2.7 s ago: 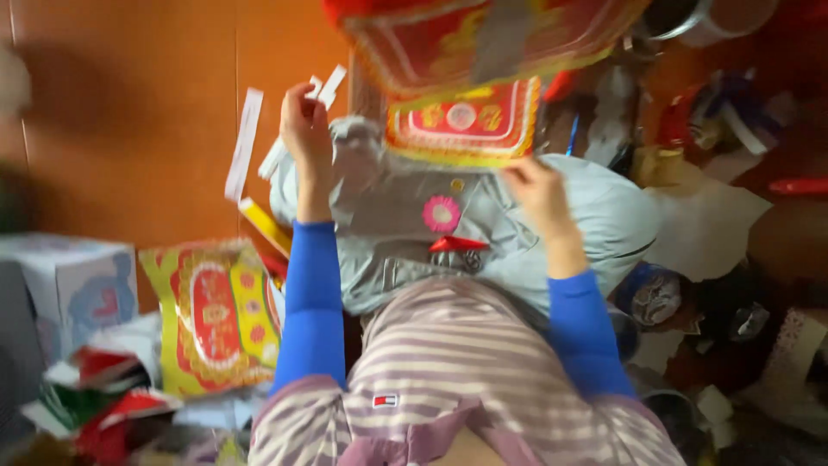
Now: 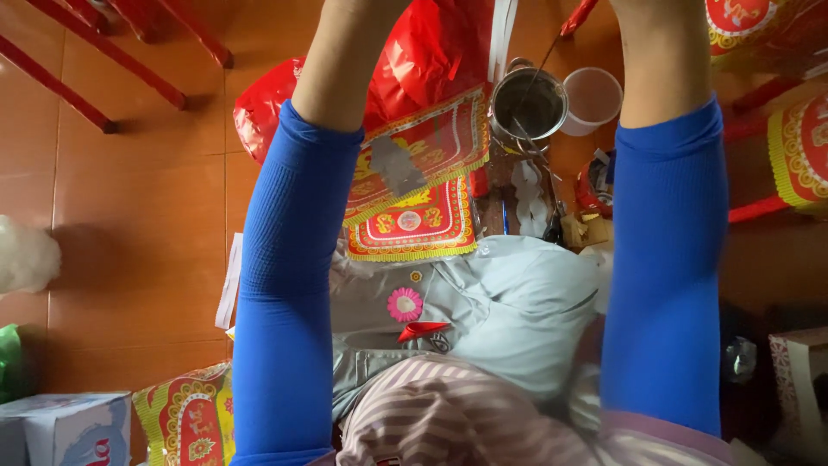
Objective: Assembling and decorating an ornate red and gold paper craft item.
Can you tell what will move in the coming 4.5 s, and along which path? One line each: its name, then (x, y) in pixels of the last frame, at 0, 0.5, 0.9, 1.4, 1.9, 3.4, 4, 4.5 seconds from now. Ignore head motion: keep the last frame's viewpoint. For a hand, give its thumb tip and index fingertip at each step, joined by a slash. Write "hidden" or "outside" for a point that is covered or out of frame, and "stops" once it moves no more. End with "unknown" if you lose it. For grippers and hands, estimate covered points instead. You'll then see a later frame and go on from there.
thin glue brush: (541, 67) (541, 67) hidden hidden hidden hidden (575, 74) (572, 68)
left hand: (352, 11)/outside (270, 46)/(246, 37) (318, 121)/(310, 116) (390, 300)/(391, 308) (397, 284)/(400, 285) (477, 288)/(486, 279) (411, 271)/(414, 262) (403, 270)/(407, 267)

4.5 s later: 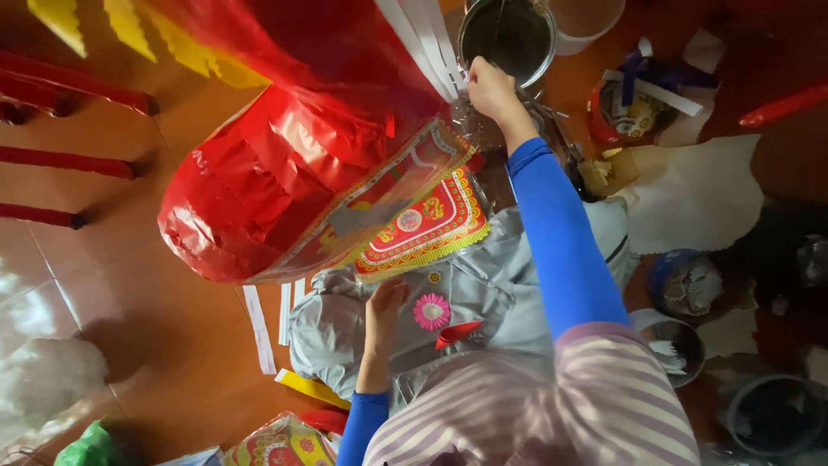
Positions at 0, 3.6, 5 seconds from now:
right hand: (469, 79)/(474, 74) (612, 158)/(614, 161) (555, 159)/(552, 155)

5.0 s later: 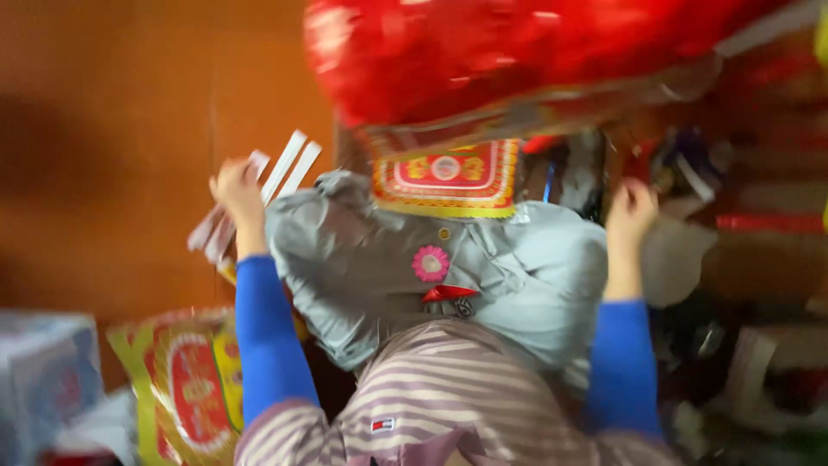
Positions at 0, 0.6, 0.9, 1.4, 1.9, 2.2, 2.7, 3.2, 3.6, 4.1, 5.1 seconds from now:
large red paper horse with gold saddle: (517, 58) (517, 58) (517, 58) (517, 58) (517, 58) (517, 58) (517, 58) (517, 58) (517, 58) (517, 58) (463, 2)
thin glue brush: hidden (584, 71) (561, 106) (602, 143) (462, 208) (450, 206) (538, 148) (620, 94) hidden hidden hidden
small red paper patch with pale back: (252, 166) (271, 155) (284, 160) (372, 193) (407, 182) (410, 184) (401, 182) (368, 200) (365, 223) (326, 256) (310, 194)
thin red paper strips: (213, 230) (258, 185) (287, 172) (300, 202) (282, 195) (282, 195) (282, 195) (282, 195) (308, 185) (231, 153) (263, 183)
left hand: (254, 166)/(248, 157) (290, 179)/(282, 182) (272, 185)/(270, 182) (369, 192)/(369, 177) (400, 181)/(403, 164) (408, 189)/(410, 164) (396, 190)/(397, 164) (357, 198)/(353, 176) (357, 230)/(358, 214) (321, 262)/(324, 248) (307, 193)/(303, 176)
right hand: (623, 187)/(622, 182) (580, 114)/(590, 96) (558, 113)/(553, 107) (588, 164)/(595, 154) (499, 240)/(489, 222) (494, 240)/(483, 224) (559, 211)/(558, 195) (614, 111)/(620, 94) (375, 202)/(358, 181) (259, 153)/(238, 138) (389, 135)/(398, 123)

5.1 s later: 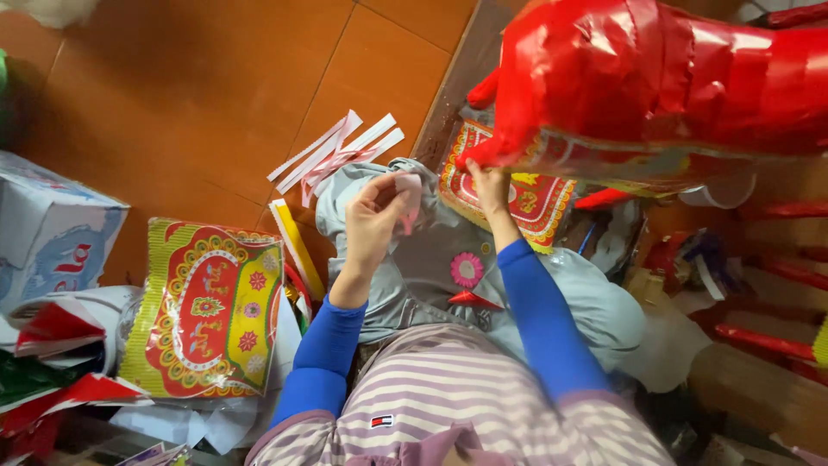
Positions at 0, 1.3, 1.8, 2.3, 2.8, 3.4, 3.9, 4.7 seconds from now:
large red paper horse with gold saddle: (660, 84) (817, 174) (813, 173) (817, 174) outside outside (763, 189) (576, 113)
left hand: (407, 195)/(407, 177) (745, 215)/(766, 138) (768, 231)/(770, 141) (738, 214)/(776, 147) (720, 211)/(780, 160) (685, 190)/(746, 163) (515, 186)/(545, 155) (442, 161)/(434, 136)
right hand: (470, 157)/(479, 148) (541, 227)/(564, 193) (556, 226)/(569, 191) (566, 224)/(567, 193) (543, 230)/(568, 192) (546, 242)/(554, 209) (536, 236)/(544, 209) (590, 206)/(610, 190)

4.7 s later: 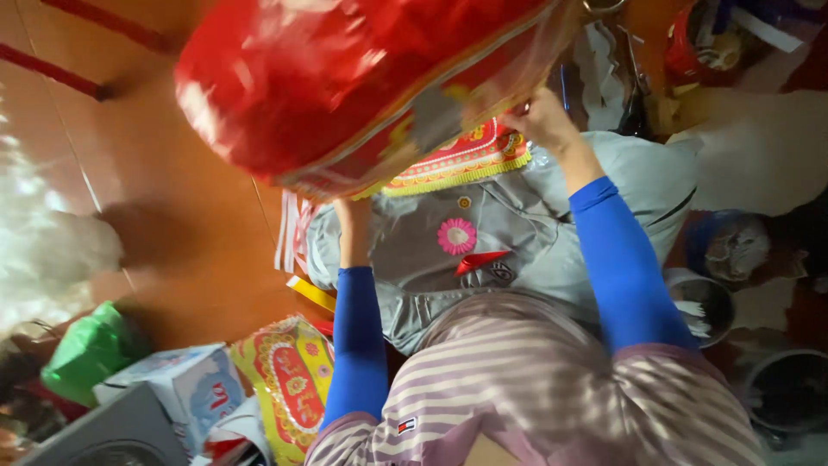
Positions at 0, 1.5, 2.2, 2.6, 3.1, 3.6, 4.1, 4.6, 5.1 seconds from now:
large red paper horse with gold saddle: (375, 84) (263, 8) stops
colorful paper cutout with white back: hidden hidden hidden hidden hidden (697, 264) (696, 288) (644, 151) (375, 174)
left hand: (370, 174)/(348, 161) (307, 197)/(309, 203) (291, 197)/(291, 198) (296, 219)/(287, 219) (291, 217)/(280, 224) (371, 224)/(369, 222) (413, 211)/(401, 217) (409, 211)/(404, 215) (355, 183)/(375, 183)
right hand: (505, 115)/(512, 85) (491, 172)/(497, 172) (596, 267)/(595, 255) (702, 321)/(709, 315) (679, 331)/(684, 329) (676, 266)/(684, 272) (685, 281)/(693, 276) (615, 169)/(623, 159) (398, 211)/(389, 207)

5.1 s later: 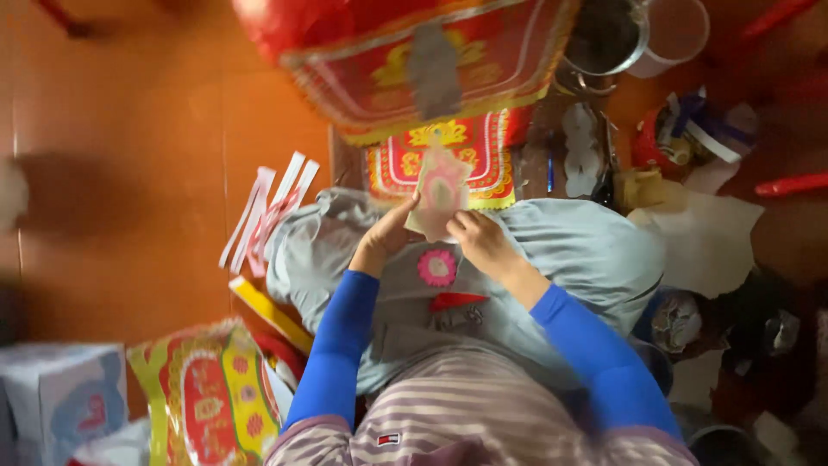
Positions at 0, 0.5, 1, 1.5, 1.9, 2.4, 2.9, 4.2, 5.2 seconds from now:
thin glue brush: hidden hidden (609, 86) (532, 116) (479, 137) (420, 161) (455, 237) (466, 165) (631, 85)
colorful paper cutout with white back: (440, 194) (430, 182) (427, 182) (429, 174) (434, 185) (420, 178) (431, 179) stops
left hand: (412, 199)/(428, 204) (414, 189)/(424, 181) (414, 183)/(420, 175) (414, 187)/(419, 175) (420, 193)/(426, 182) (418, 201)/(425, 189) (421, 197)/(429, 191) (415, 194)/(426, 187) (429, 215)/(428, 199)
right hand: (462, 234)/(454, 228) (560, 28)/(559, 12) (610, 121)/(620, 109) (574, 94)/(567, 89) (602, 211)/(598, 213) (445, 188)/(432, 169) (469, 257)/(462, 242) (481, 194)/(474, 171) (642, 119)/(644, 108)

